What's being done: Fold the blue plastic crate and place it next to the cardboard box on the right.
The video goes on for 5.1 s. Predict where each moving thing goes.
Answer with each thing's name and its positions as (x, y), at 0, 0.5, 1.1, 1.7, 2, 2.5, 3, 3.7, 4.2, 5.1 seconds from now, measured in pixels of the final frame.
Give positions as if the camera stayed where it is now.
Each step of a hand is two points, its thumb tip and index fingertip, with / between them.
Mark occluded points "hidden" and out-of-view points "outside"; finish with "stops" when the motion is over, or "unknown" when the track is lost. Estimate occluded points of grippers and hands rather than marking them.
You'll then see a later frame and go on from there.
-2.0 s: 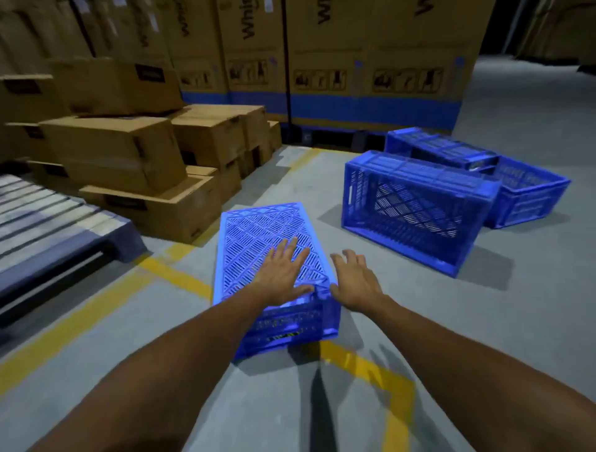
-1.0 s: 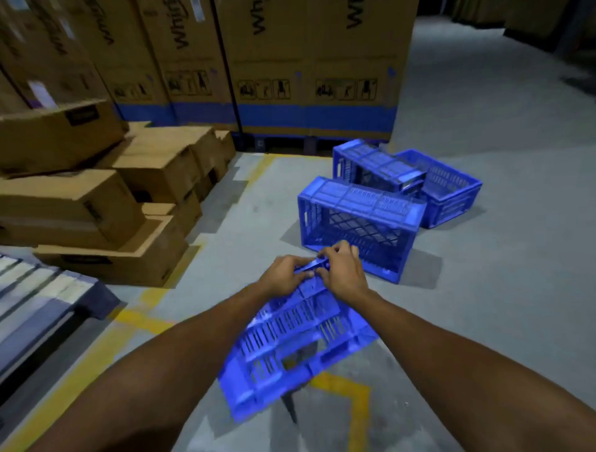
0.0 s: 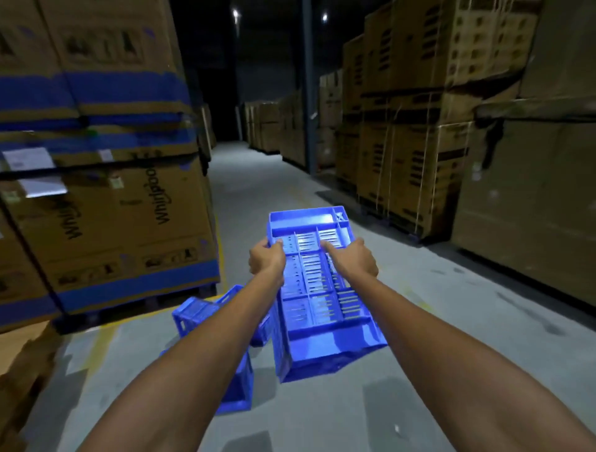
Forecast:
blue plastic crate: (319, 294) (393, 255) (418, 206) (453, 188) (476, 189) (487, 200) (502, 226) (500, 280) (496, 291) (490, 299)
left hand: (280, 239)/(275, 240) (341, 186)/(328, 184) (397, 164)/(395, 176) (480, 149)/(469, 160) (494, 161)/(478, 167) (496, 182)/(499, 174) (497, 216)/(498, 214) (490, 277)/(490, 274) (487, 287)/(487, 284) (508, 190)/(510, 183)
right hand: (325, 240)/(354, 249) (381, 189)/(397, 212) (430, 156)/(440, 174) (488, 143)/(498, 151) (503, 150)/(519, 158) (509, 183)/(520, 181) (516, 221)/(521, 220) (505, 283)/(508, 284) (501, 295)/(506, 295) (515, 190)/(529, 183)

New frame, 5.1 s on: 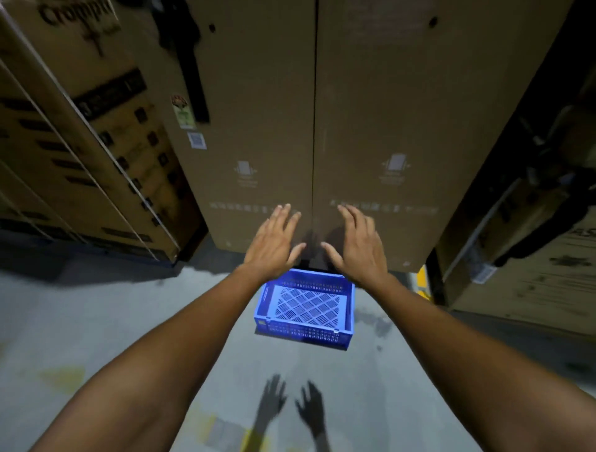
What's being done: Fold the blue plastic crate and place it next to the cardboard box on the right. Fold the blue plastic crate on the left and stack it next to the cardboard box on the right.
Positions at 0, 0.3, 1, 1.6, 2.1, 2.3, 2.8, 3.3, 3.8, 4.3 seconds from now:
left hand: (304, 241)/(296, 210) (302, 207)/(283, 159) unknown
right hand: (324, 242)/(343, 208) (343, 203)/(368, 142) unknown

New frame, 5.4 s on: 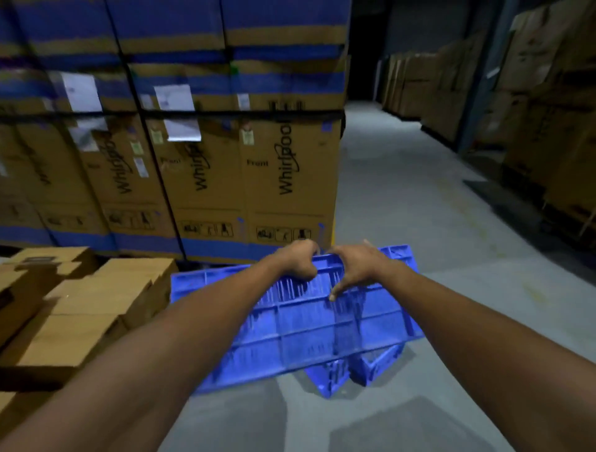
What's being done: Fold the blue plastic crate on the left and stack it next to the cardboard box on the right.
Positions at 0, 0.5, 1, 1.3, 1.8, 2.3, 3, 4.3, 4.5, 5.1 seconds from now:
blue plastic crate: (293, 319) (347, 260) (501, 255) outside outside outside outside outside outside outside
left hand: (309, 273)/(312, 269) (361, 205)/(373, 200) (579, 246)/(595, 215) outside outside outside outside outside outside outside
right hand: (328, 300)/(327, 253) (408, 260)/(422, 245) outside outside outside outside outside outside outside outside

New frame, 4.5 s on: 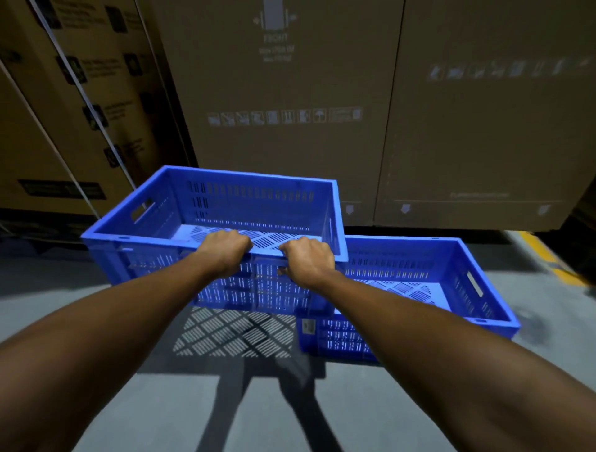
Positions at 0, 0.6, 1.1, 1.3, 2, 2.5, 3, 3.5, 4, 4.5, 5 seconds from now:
blue plastic crate: (223, 242) (242, 243) (271, 240) (290, 234) (287, 244) (233, 248) (214, 245) (243, 242) (286, 244) (324, 245) (377, 248)
left hand: (242, 254)/(240, 254) (251, 256)/(253, 253) (288, 256)/(288, 251) (315, 260)/(317, 254) (300, 263)/(302, 254) (242, 265)/(245, 258) (223, 259)/(228, 253) (254, 259)/(258, 254) (303, 261)/(305, 254) (356, 270)/(350, 257) (427, 275)/(418, 259)
right hand: (279, 267)/(288, 260) (293, 261)/(299, 252) (327, 261)/(337, 252) (351, 267)/(363, 260) (342, 264)/(353, 253) (283, 261)/(285, 248) (264, 260)/(267, 241) (296, 263)/(305, 253) (341, 265)/(352, 252) (388, 268)/(404, 259) (451, 274)/(457, 247)

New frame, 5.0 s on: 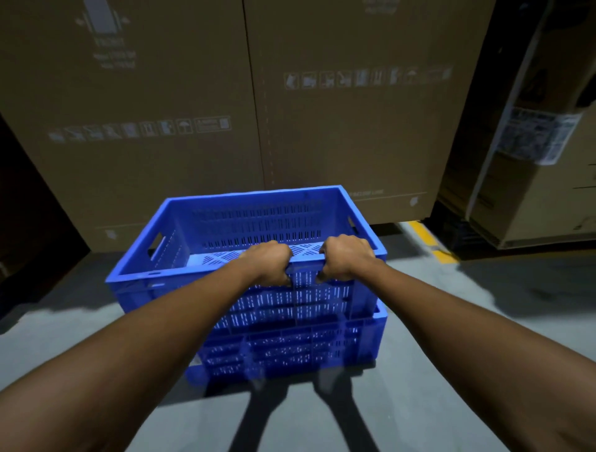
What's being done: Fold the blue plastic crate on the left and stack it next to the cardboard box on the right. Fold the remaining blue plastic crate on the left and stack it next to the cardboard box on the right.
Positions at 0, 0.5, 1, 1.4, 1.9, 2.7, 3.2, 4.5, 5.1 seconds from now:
blue plastic crate: (253, 261) (270, 259) (270, 258) (275, 254) stops
left hand: (292, 283)/(281, 269) (318, 277)/(303, 270) (269, 248)/(258, 251) (270, 252)/(254, 240) (219, 78)/(201, 53) unknown
right hand: (313, 279)/(321, 250) (317, 266)/(347, 262) (289, 244)/(300, 251) (280, 257)/(294, 245) (223, 106)/(254, 59) unknown

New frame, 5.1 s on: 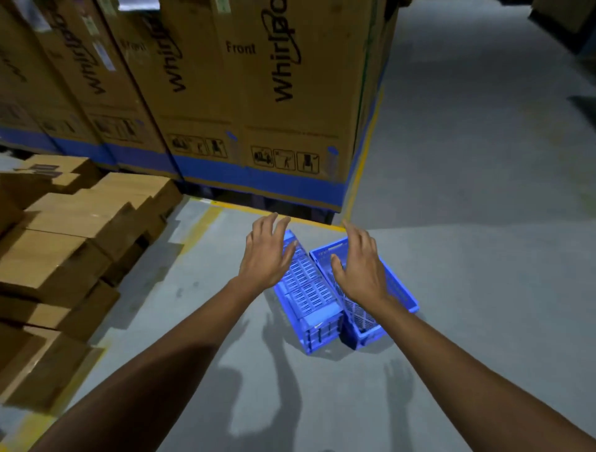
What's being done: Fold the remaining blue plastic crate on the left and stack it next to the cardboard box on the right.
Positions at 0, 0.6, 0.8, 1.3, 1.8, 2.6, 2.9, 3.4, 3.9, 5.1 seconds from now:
blue plastic crate: (307, 298) (307, 298) (297, 296) (297, 310) (260, 256) (195, 128) (299, 151) outside outside outside
left hand: (294, 241)/(286, 219) (294, 281)/(285, 267) (291, 282)/(276, 274) (287, 283)/(280, 282) (264, 229)/(259, 216) (231, 34)/(217, 30) (374, 135)/(386, 87) outside unknown
right hand: (334, 255)/(346, 223) (304, 286)/(310, 270) (299, 288)/(311, 275) (292, 300)/(311, 291) (306, 237)/(304, 209) (280, 107)/(337, 107) (369, 108)/(430, 86) outside unknown

